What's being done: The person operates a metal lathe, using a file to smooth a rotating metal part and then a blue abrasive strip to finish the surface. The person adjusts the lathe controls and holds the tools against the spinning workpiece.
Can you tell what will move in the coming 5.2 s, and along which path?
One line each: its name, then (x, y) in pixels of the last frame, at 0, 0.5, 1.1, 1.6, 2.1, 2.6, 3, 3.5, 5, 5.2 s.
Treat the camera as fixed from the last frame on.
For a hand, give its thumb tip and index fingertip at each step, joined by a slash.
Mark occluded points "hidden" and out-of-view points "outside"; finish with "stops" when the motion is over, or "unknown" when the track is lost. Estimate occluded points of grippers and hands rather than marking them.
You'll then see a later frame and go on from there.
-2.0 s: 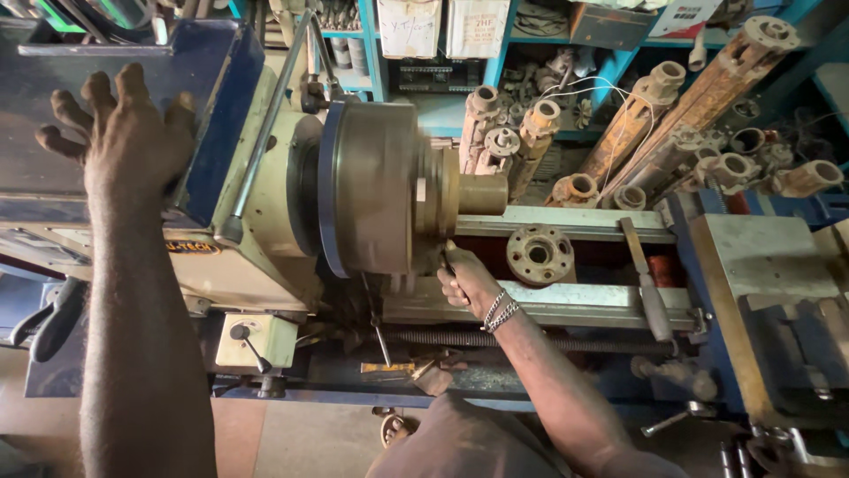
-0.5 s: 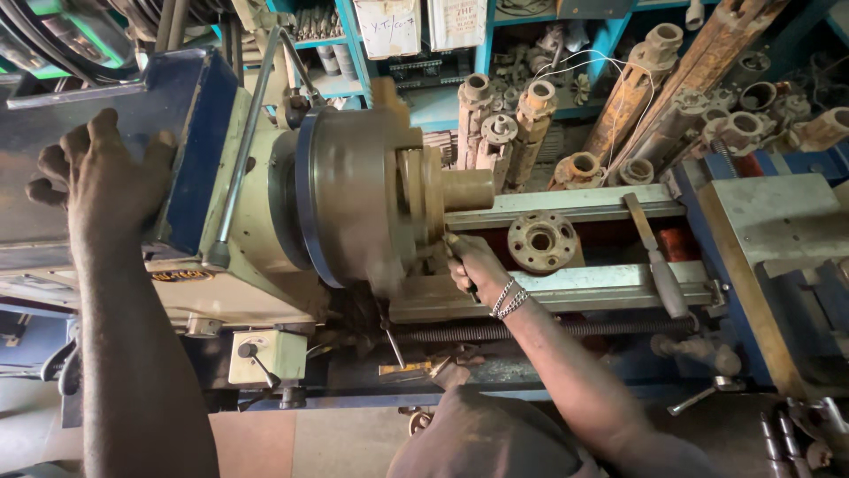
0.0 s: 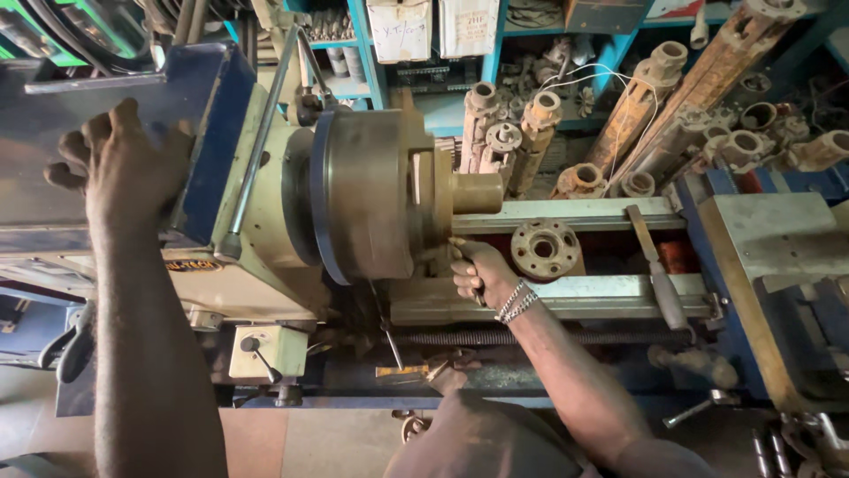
left hand: (188, 131)/(123, 100) (187, 133)/(126, 103) (188, 128)/(129, 99) (188, 127)/(138, 103) (188, 125)/(141, 102) (189, 127)/(140, 104) (187, 127)/(140, 108) (183, 128)/(136, 106) (188, 127)/(144, 111) (185, 129)/(144, 112)
right hand: (458, 239)/(461, 255) (456, 241)/(461, 258) (454, 240)/(456, 260) (453, 244)/(451, 262) (452, 242)/(448, 264) (454, 246)/(448, 266) (451, 248)/(446, 267) (477, 263)/(472, 276) (458, 255)/(455, 266) (458, 255)/(456, 267)

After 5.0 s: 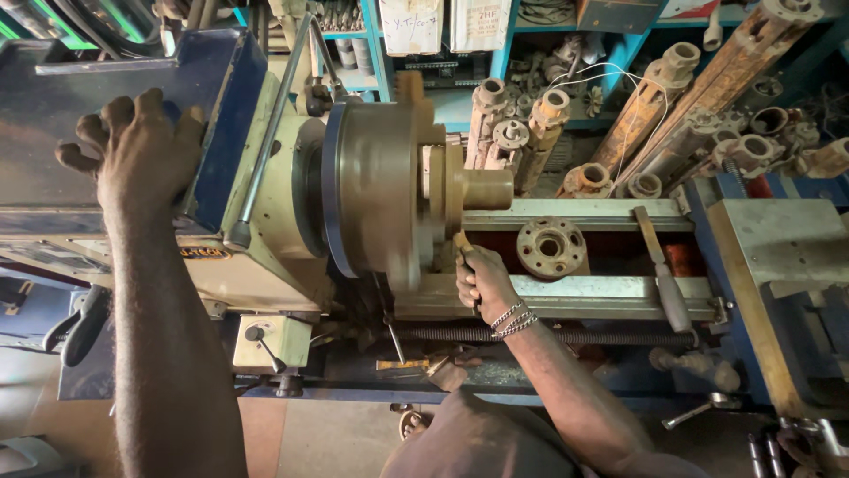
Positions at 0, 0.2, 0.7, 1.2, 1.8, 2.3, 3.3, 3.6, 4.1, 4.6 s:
right hand: (464, 251)/(461, 262) (464, 250)/(462, 263) (464, 254)/(461, 264) (464, 249)/(460, 263) (456, 250)/(453, 270) (481, 264)/(473, 273) (457, 253)/(454, 273) stops

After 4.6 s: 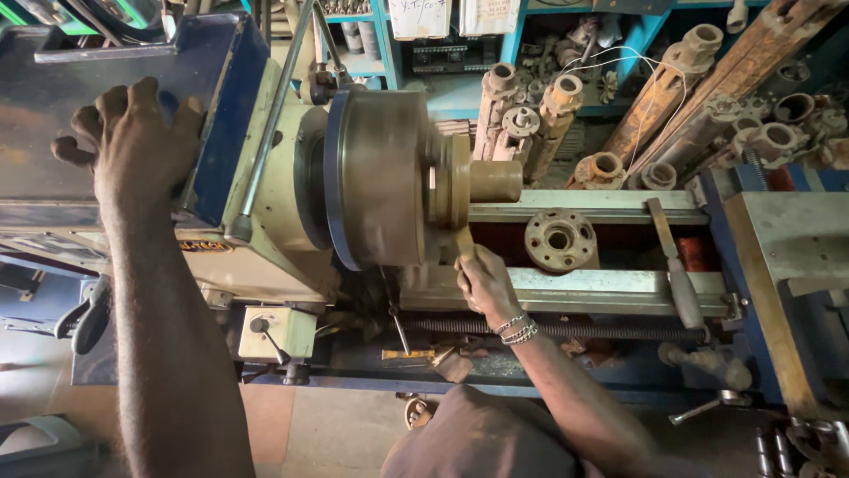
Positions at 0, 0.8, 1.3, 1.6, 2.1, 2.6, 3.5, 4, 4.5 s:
flat metal file with dark handle: (467, 256) (469, 254) (493, 240) (485, 235) (471, 233) (470, 231) (473, 230) (478, 228) (481, 230)
right hand: (463, 251)/(461, 269) (466, 248)/(463, 268) (493, 238)/(477, 262) (483, 225)/(478, 235) (468, 223)/(462, 241) (469, 220)/(459, 237) (471, 212)/(462, 233) (475, 211)/(466, 230) (478, 212)/(469, 231)

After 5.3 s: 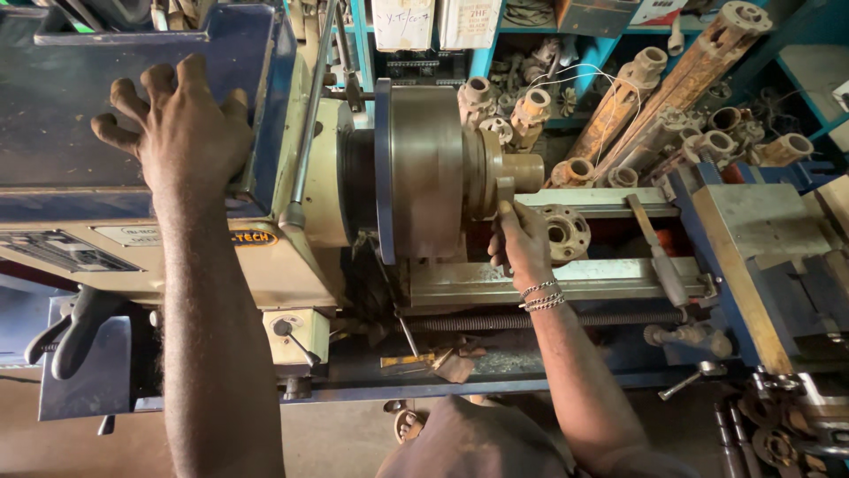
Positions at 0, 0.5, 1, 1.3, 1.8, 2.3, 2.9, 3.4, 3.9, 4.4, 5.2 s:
flat metal file with dark handle: (505, 219) (504, 218) (506, 218) (506, 216) (513, 242) (510, 236) (506, 230) (498, 249) (489, 251) (491, 244) (486, 242)
left hand: (239, 102)/(194, 66) (242, 103)/(196, 67) (242, 105)/(193, 67) (238, 101)/(192, 65) (236, 111)/(180, 94) (232, 70)/(181, 58) (217, 73)/(158, 69) unknown
right hand: (503, 202)/(495, 220) (503, 202)/(496, 224) (504, 203)/(499, 224) (504, 199)/(497, 220) (512, 208)/(509, 229) (367, 187)/(375, 204) (457, 226)/(461, 243) (497, 242)/(493, 259) (483, 235)/(485, 249) (485, 229)/(489, 250) (481, 227)/(482, 245)

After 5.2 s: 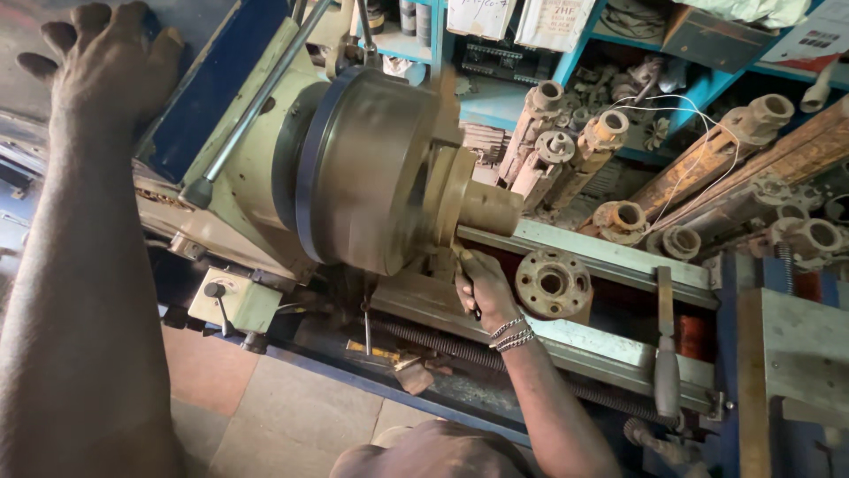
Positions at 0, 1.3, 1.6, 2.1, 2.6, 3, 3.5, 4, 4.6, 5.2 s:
left hand: (178, 40)/(141, 5) (173, 33)/(142, 14) (172, 36)/(144, 11) (172, 37)/(140, 2) (172, 38)/(151, 18) (174, 38)/(152, 19) stops
right hand: (464, 254)/(459, 273) (459, 256)/(454, 279) (457, 258)/(454, 284) (456, 263)/(452, 289) (454, 262)/(448, 285) (456, 258)/(450, 283) stops

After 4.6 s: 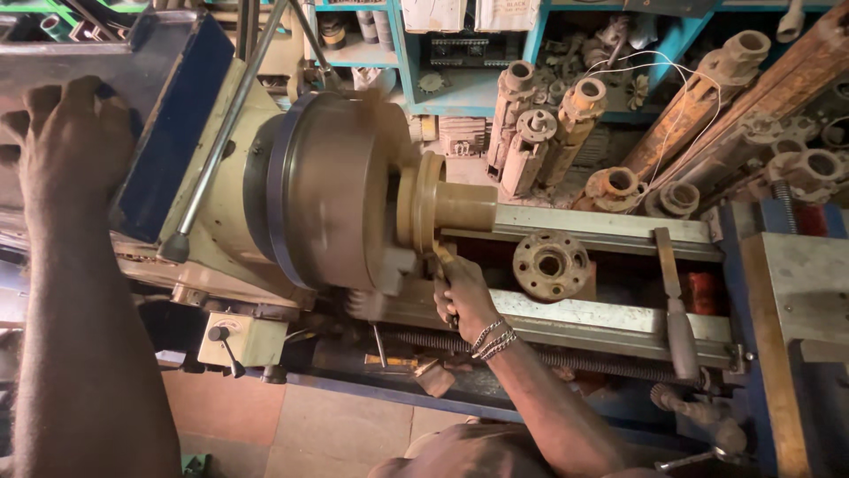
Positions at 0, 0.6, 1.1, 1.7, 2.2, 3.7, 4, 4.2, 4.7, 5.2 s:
right hand: (442, 254)/(443, 279) (442, 257)/(440, 278) (441, 261)/(439, 282) (440, 269)/(438, 283) (446, 275)/(448, 299) (447, 278)/(448, 303) (453, 267)/(449, 288) (451, 265)/(449, 285) (444, 271)/(443, 289) (445, 271)/(442, 295)

